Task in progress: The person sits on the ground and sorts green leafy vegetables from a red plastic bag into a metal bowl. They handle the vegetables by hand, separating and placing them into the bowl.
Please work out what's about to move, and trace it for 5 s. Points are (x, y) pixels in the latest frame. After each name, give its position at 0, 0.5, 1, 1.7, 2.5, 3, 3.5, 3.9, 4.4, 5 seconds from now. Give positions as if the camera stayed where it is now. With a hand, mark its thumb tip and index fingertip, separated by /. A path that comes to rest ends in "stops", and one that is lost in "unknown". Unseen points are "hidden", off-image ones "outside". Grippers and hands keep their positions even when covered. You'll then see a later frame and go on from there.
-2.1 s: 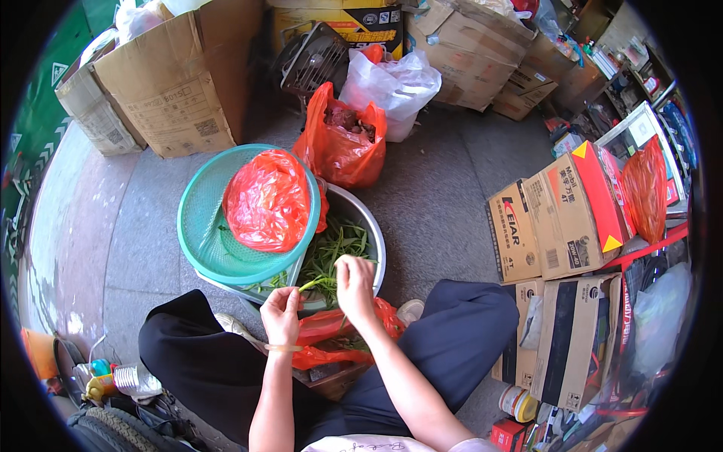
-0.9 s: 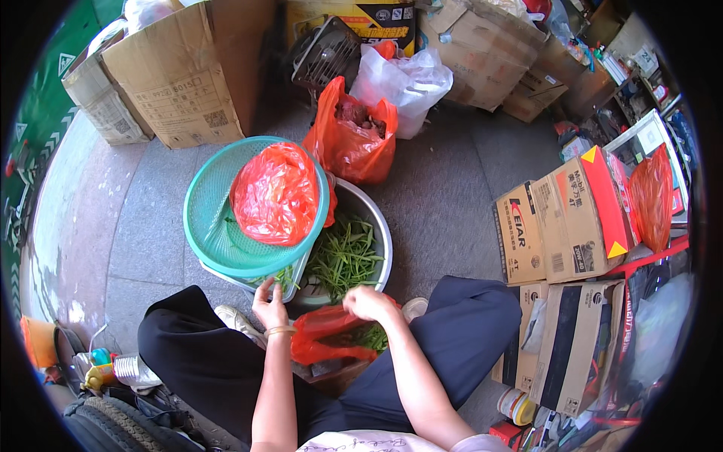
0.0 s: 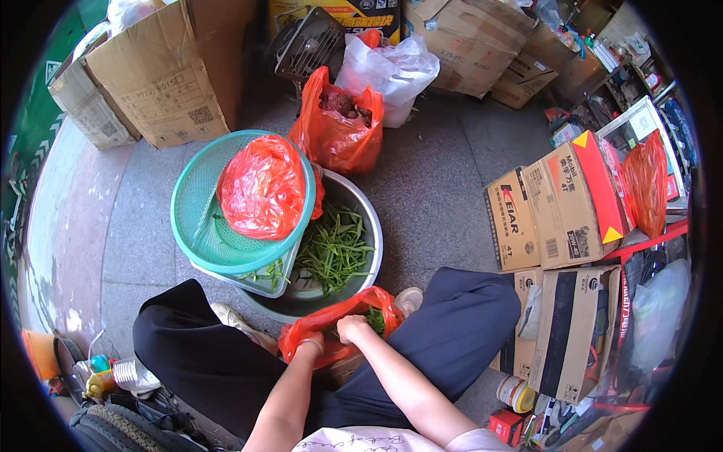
red plastic bag with pink lining: (263, 188) (263, 188) (263, 188) (263, 188) (263, 188) (263, 188) (263, 188) (263, 188) (258, 185) (249, 195)
water spinach stalk: hidden hidden (347, 331) (340, 329) (327, 274) (305, 266) (286, 280) hidden hidden hidden
left hand: (313, 338)/(311, 332) (325, 318)/(325, 314) (338, 343)/(328, 336) (320, 326)/(314, 323) (265, 286)/(262, 276) (267, 288)/(266, 278) (284, 284)/(280, 279) (267, 286)/(257, 278) (257, 205)/(251, 193) (180, 206)/(182, 205)
right hand: (349, 339)/(347, 334) (373, 344)/(372, 333) (369, 342)/(367, 333) (366, 338)/(360, 331) (352, 275)/(344, 281) (353, 241)/(352, 234) (295, 277)/(293, 272) (317, 224)/(322, 208) (305, 227)/(304, 219) (284, 213)/(279, 202)

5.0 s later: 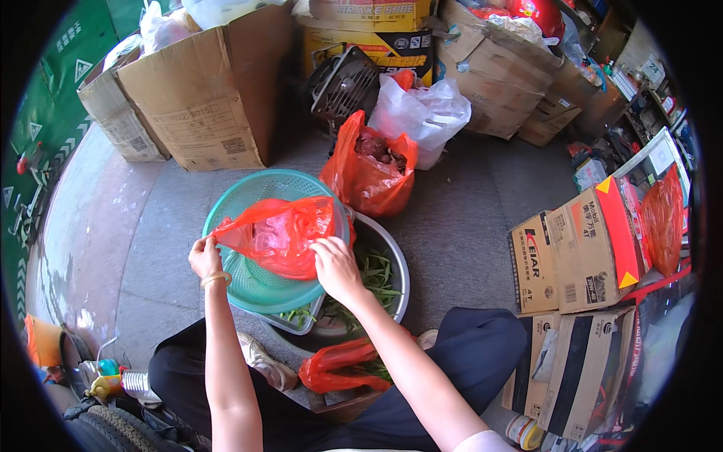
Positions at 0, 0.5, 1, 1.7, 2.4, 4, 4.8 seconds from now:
handful of green stem scraps: (297, 315) (297, 315) (297, 315) (297, 315) (297, 315) (296, 316) (277, 321)
left hand: (210, 237)/(212, 236) (227, 247)/(232, 247) (241, 232)/(233, 226) (254, 227)/(242, 192) (349, 357)/(353, 354) (301, 322)/(287, 306) (286, 310)/(281, 307)
right hand: (317, 257)/(313, 245) (315, 256)/(333, 259) (328, 279)/(332, 257) (318, 294)/(313, 280) (354, 351)/(358, 355) (310, 312)/(304, 300) (319, 318)/(313, 313)

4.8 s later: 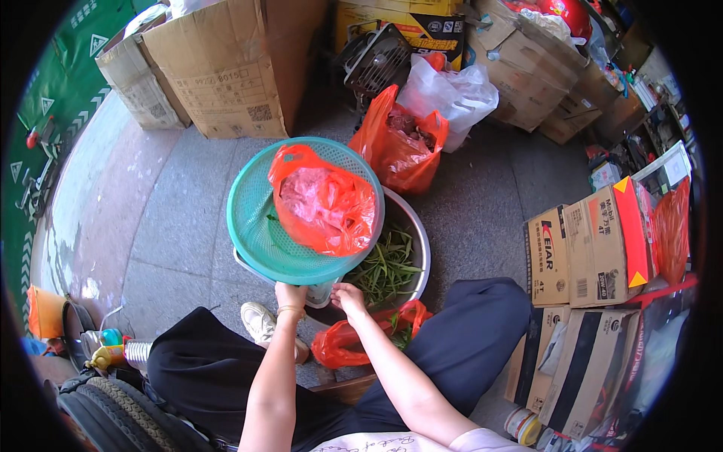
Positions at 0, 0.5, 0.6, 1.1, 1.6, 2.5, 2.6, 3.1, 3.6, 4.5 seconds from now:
white rectangular tray: (317, 294) (310, 292) (308, 292) (297, 284) stops
handful of green stem scraps: (296, 292) (284, 294) (273, 300) (272, 206) (302, 202) stops
left hand: (305, 280)/(299, 278) (276, 287)/(274, 283) (264, 292)/(265, 288) (267, 203)/(269, 193) (269, 290)/(268, 289) (293, 276)/(296, 270) (294, 276)/(295, 271) (264, 279)/(263, 278) (280, 190)/(274, 186) (354, 356)/(353, 350)
right hand: (337, 291)/(331, 286) (332, 286)/(346, 272) (327, 287)/(342, 272) (318, 285)/(332, 270) (327, 300)/(327, 294) (377, 239)/(381, 236) (349, 208)/(353, 199) (338, 288)/(336, 284) (350, 323)/(351, 321) (382, 346)/(381, 343)

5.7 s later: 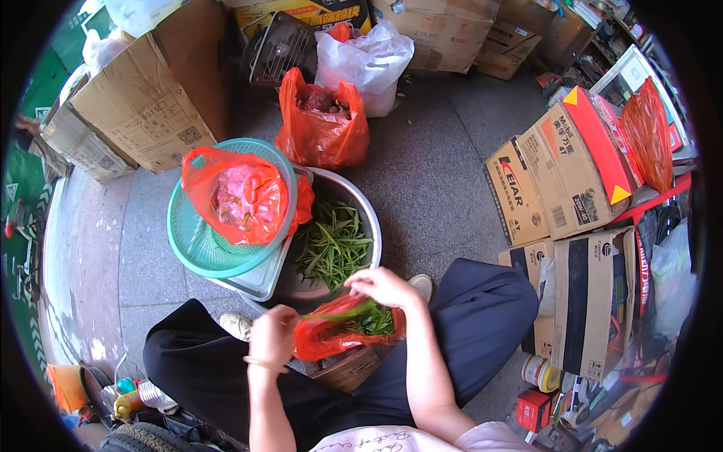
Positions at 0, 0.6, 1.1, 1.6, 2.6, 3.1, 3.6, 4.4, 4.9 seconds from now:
water spinach stalk: (333, 314) (305, 251) (309, 277) (303, 271) hidden hidden hidden hidden hidden
left hand: (298, 319)/(296, 316) (276, 293)/(280, 295) (277, 290)/(287, 296) (270, 285)/(278, 297) (333, 345)/(331, 337) (338, 335)/(334, 328) (333, 338)/(327, 329) (338, 340)/(334, 337) (339, 336)/(336, 332)
right hand: (354, 287)/(348, 285) (381, 240)/(379, 231) (333, 272)/(331, 266) (325, 240)/(322, 228) (363, 326)/(361, 325) (364, 328)/(362, 322) (319, 256)/(321, 252) (323, 260)/(323, 258) (274, 213)/(273, 202)

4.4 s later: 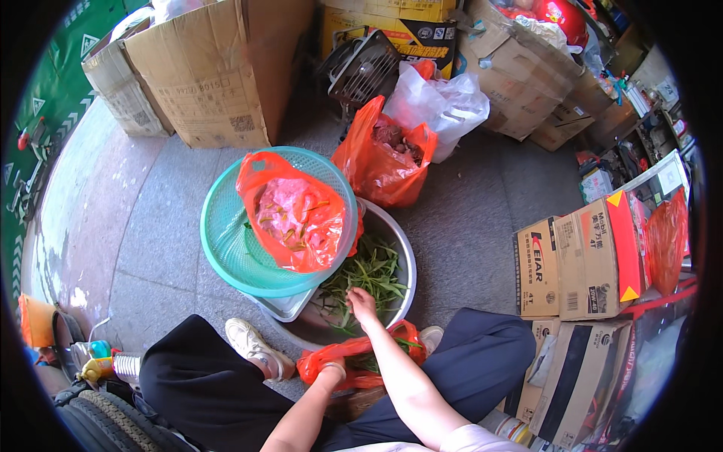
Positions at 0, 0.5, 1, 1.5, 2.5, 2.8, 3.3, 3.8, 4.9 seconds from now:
water spinach stalk: hidden hidden (367, 364) (354, 321) (340, 330) (350, 331) (354, 268) (360, 280) (339, 290)
left hand: (339, 368)/(335, 364) (341, 365)/(338, 360) (333, 361)/(331, 358) (282, 333)/(281, 328) (286, 342)/(286, 337) (297, 342)/(297, 338) (284, 328)/(284, 323) (280, 326)/(281, 319) (270, 324)/(268, 319)
right hand: (349, 291)/(348, 289) (331, 243)/(332, 232) (354, 264)/(353, 253) (393, 307)/(388, 301) (311, 234)/(317, 211) (337, 347)/(335, 339) (348, 312)/(349, 304) (444, 278)/(433, 276) (371, 301)/(373, 285)

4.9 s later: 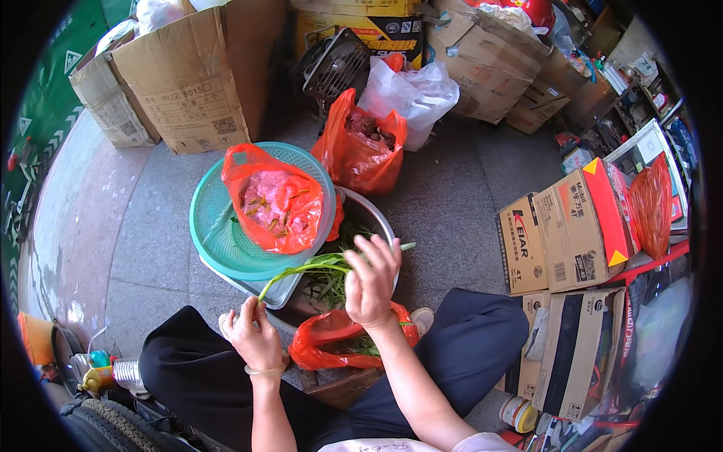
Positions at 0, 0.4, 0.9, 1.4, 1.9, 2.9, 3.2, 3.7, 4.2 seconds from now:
water spinach stalk: (319, 264) (316, 273) (304, 270) (295, 307) (295, 302) hidden hidden hidden hidden
water spinach stalk: hidden hidden hidden hidden hidden hidden hidden (357, 341) (335, 321)
left hand: (257, 305)/(255, 300) (276, 307)/(277, 305) (275, 309)/(276, 311) (290, 311)/(296, 310) (296, 307)/(297, 303) (333, 354)/(332, 351) (327, 345)/(326, 339) (331, 342)/(329, 341) (293, 317)/(293, 315)
right hand: (349, 271)/(348, 254) (332, 273)/(327, 265) (338, 257)/(337, 241) (306, 305)/(300, 297) (347, 260)/(343, 256) (358, 347)/(358, 345) (366, 347)/(365, 341) (375, 334)/(370, 334) (358, 318)/(354, 319)

